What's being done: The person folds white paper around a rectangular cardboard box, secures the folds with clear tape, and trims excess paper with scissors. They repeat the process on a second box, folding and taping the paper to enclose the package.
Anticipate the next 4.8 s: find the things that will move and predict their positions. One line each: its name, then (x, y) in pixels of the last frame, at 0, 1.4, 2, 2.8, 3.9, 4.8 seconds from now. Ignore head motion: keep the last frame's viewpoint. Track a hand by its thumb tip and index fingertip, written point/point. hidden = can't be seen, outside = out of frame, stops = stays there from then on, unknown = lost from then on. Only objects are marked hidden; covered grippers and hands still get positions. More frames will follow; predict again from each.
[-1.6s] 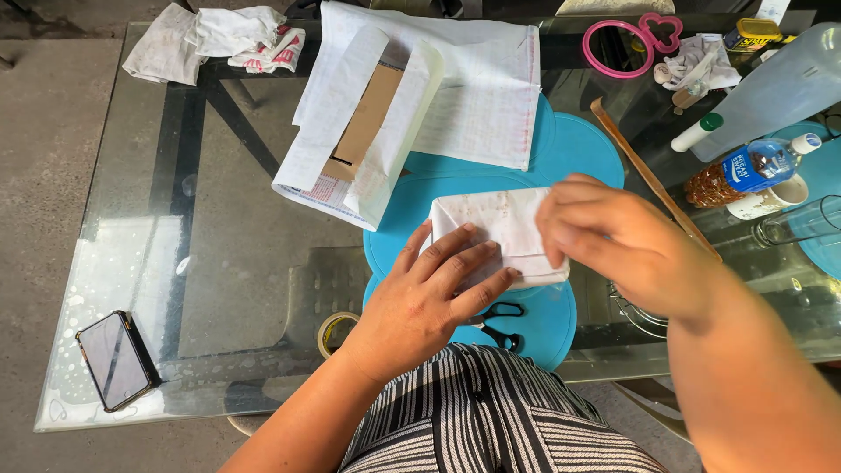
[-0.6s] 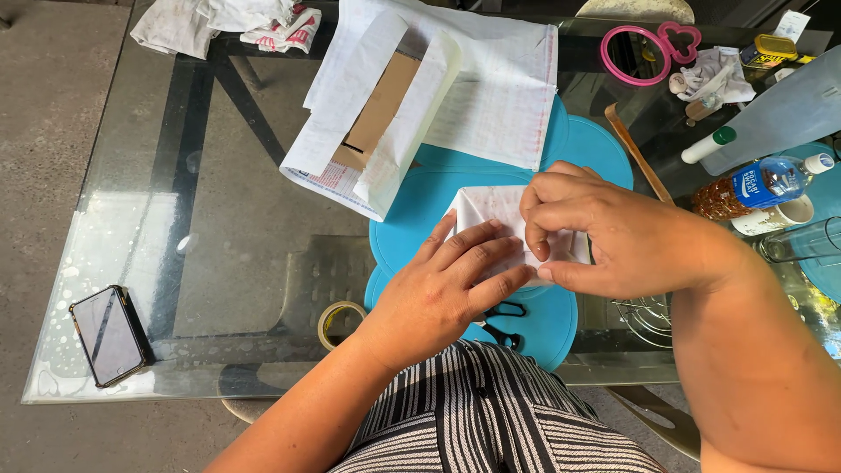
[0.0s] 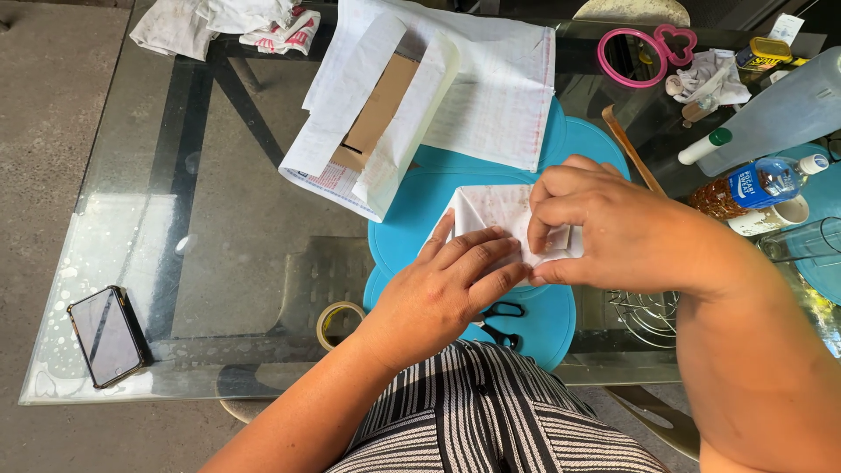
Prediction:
box fully wrapped in white paper: (513, 234) (521, 233) (513, 231) (482, 231) (467, 205) (450, 224)
left hand: (493, 299)/(521, 266) (490, 295)/(542, 265) (542, 299)/(532, 222) (568, 321)/(583, 296) (429, 270)/(375, 217) (462, 303)/(427, 232)
right hand: (544, 283)/(544, 252) (527, 230)/(541, 147) (553, 275)/(564, 182) (475, 275)/(485, 214) (477, 267)/(485, 205) (518, 260)/(513, 255)

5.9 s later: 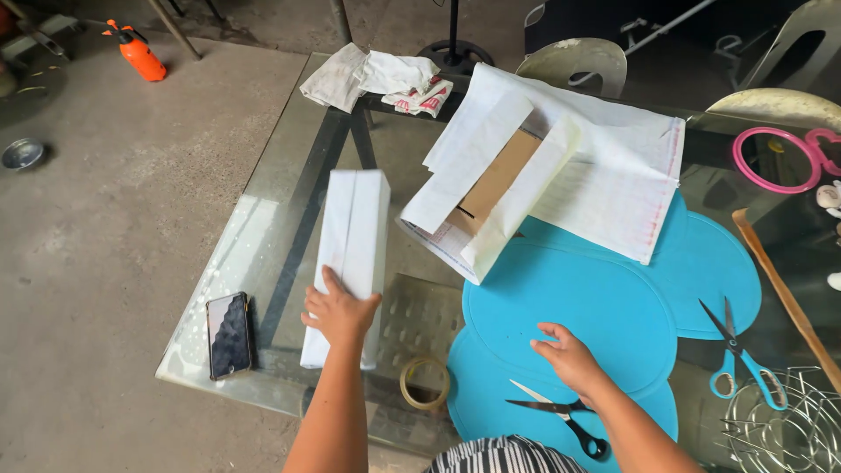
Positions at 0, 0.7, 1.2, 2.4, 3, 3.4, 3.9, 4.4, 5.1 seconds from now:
brown cardboard box: (497, 181) (507, 205) (527, 256) (568, 330) (576, 314) stops
white calendar wrapping sheet: (520, 201) (471, 199) (486, 271) (559, 378) (582, 363) (588, 365) (599, 360) (605, 359) (581, 369)
left hand: (379, 296)/(321, 267) (446, 199)/(432, 211) (478, 272)/(462, 293) (553, 438)/(553, 405) (461, 397)/(447, 375) (462, 368)/(452, 329) (551, 334)/(551, 296) (542, 322)/(534, 284) (510, 304)/(509, 295)
right hand: (535, 343)/(542, 330) (540, 272)/(537, 273) (576, 278)/(576, 294) (597, 293)/(591, 277) (532, 401)/(531, 355) (538, 397)/(538, 349) (531, 401)/(537, 347) (534, 362)/(546, 327) (644, 415)/(655, 399)

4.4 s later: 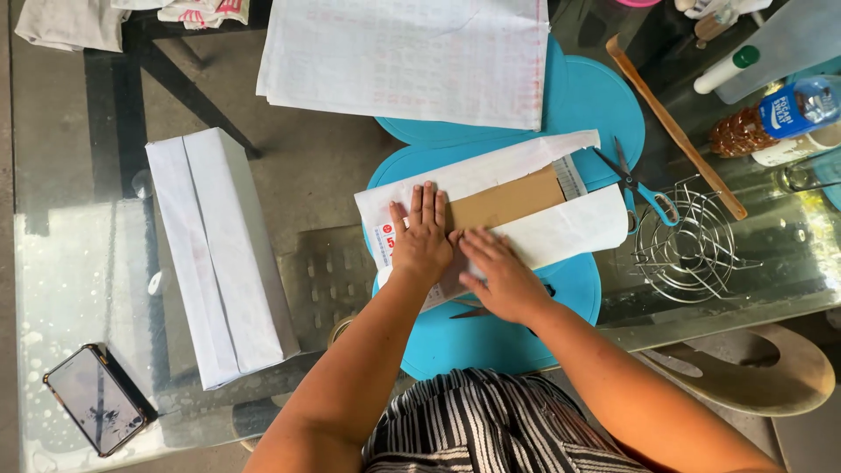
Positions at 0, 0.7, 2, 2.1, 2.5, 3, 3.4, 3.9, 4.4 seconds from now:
white calendar wrapping sheet: (526, 242) (503, 267) (507, 239) (508, 240) (512, 235) (508, 240) (518, 246) (518, 249) (535, 246)
left hand: (459, 227)/(439, 189) (416, 227)/(414, 216) (425, 302)/(423, 289) (425, 302)/(424, 291) (411, 313)/(424, 297) (421, 311)/(418, 293) (421, 304)/(426, 302) (373, 307)/(377, 307) (441, 200)/(417, 187)
right hand: (459, 274)/(462, 234) (570, 281)/(576, 263) (447, 317)/(419, 282) (439, 309)/(427, 285) (453, 317)/(429, 275) (449, 314)/(431, 280) (443, 308)/(434, 300) (448, 308)/(447, 300) (455, 252)/(441, 226)

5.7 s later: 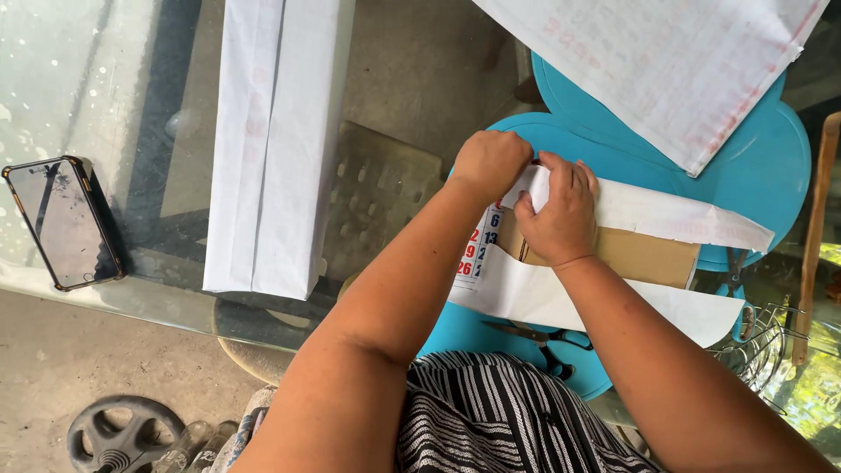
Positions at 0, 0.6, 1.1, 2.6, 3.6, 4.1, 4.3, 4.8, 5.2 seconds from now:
white calendar wrapping sheet: (620, 210) (623, 207) (622, 210) (545, 264) (515, 248) (518, 250) (520, 248) (505, 247) (519, 252)
left hand: (510, 164)/(510, 169) (507, 175)/(506, 170) (454, 156)/(464, 151) (601, 322)/(613, 294) (569, 316)/(563, 300) (602, 307)/(660, 269) (596, 297)/(663, 267) (593, 287)/(661, 266) (575, 299)/(643, 266)
right hand: (525, 193)/(541, 153) (523, 194)/(537, 156) (523, 194)/(538, 159) (610, 324)/(627, 298) (571, 325)/(570, 311) (569, 315)/(560, 305) (587, 270)/(585, 257) (578, 279)/(576, 275) (566, 320)/(567, 316)

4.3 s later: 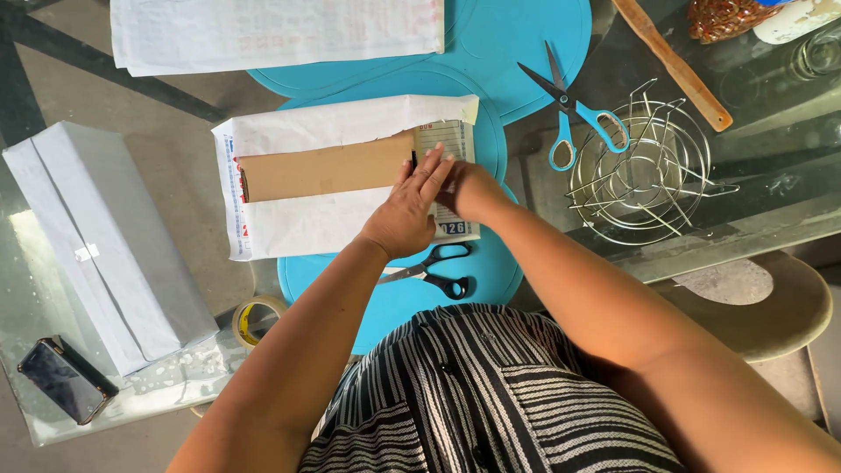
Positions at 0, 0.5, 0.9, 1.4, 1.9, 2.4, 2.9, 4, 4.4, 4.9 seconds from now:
white calendar wrapping sheet: (331, 222) (329, 227) (331, 226) (335, 216) (341, 220) (342, 219) (337, 217) (304, 231) (322, 145) (321, 146)
left hand: (425, 218)/(449, 155) (427, 209)/(454, 154) (417, 229)/(455, 163) (452, 257)/(435, 216) (440, 243)/(434, 240) (445, 245)/(443, 250) (440, 230)/(419, 228) (414, 125)/(413, 120) (411, 127)/(404, 95) (394, 127)/(392, 88)
right hand: (434, 195)/(435, 185) (444, 206)/(448, 203) (435, 250)/(435, 246) (479, 237)/(476, 237) (482, 239)/(477, 240) (477, 240)/(475, 233) (460, 249)/(452, 236) (459, 155)/(445, 129) (460, 146)/(455, 115) (468, 106)/(471, 86)

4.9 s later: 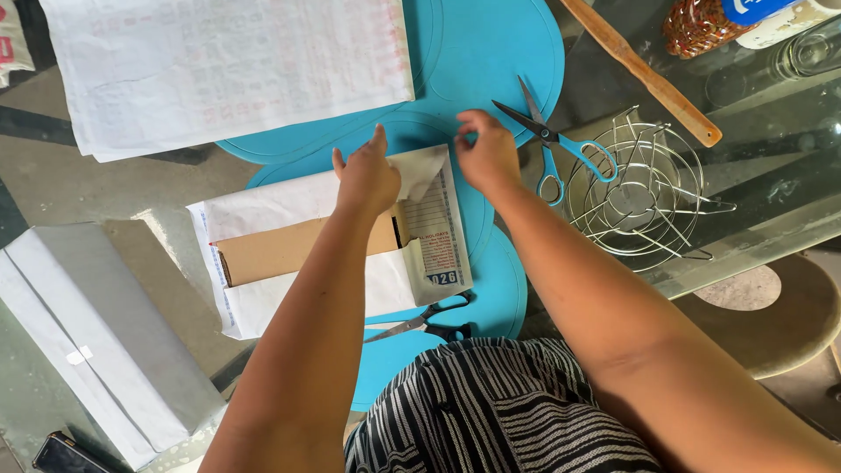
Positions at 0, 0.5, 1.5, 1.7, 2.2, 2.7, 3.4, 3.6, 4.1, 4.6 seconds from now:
white calendar wrapping sheet: (309, 201) (309, 202) (309, 196) (309, 194) (312, 196) (313, 194) (331, 289) (328, 292) (337, 285) (306, 200)
left hand: (383, 169)/(376, 126) (397, 169)/(380, 120) (387, 164)/(391, 172) (389, 166)/(391, 173) (397, 163)/(401, 172) (398, 162)/(402, 166) (218, 217)/(220, 234) (227, 213)/(212, 227) (253, 217)/(206, 229) (398, 169)/(397, 162)
right hand: (459, 139)/(460, 118) (426, 216)/(397, 178) (432, 212)/(418, 200) (429, 180)/(418, 173) (430, 159)/(419, 158) (446, 151)/(443, 149) (379, 191)/(379, 176) (367, 185)/(379, 172) (355, 193)/(380, 177) (368, 195)/(373, 180)

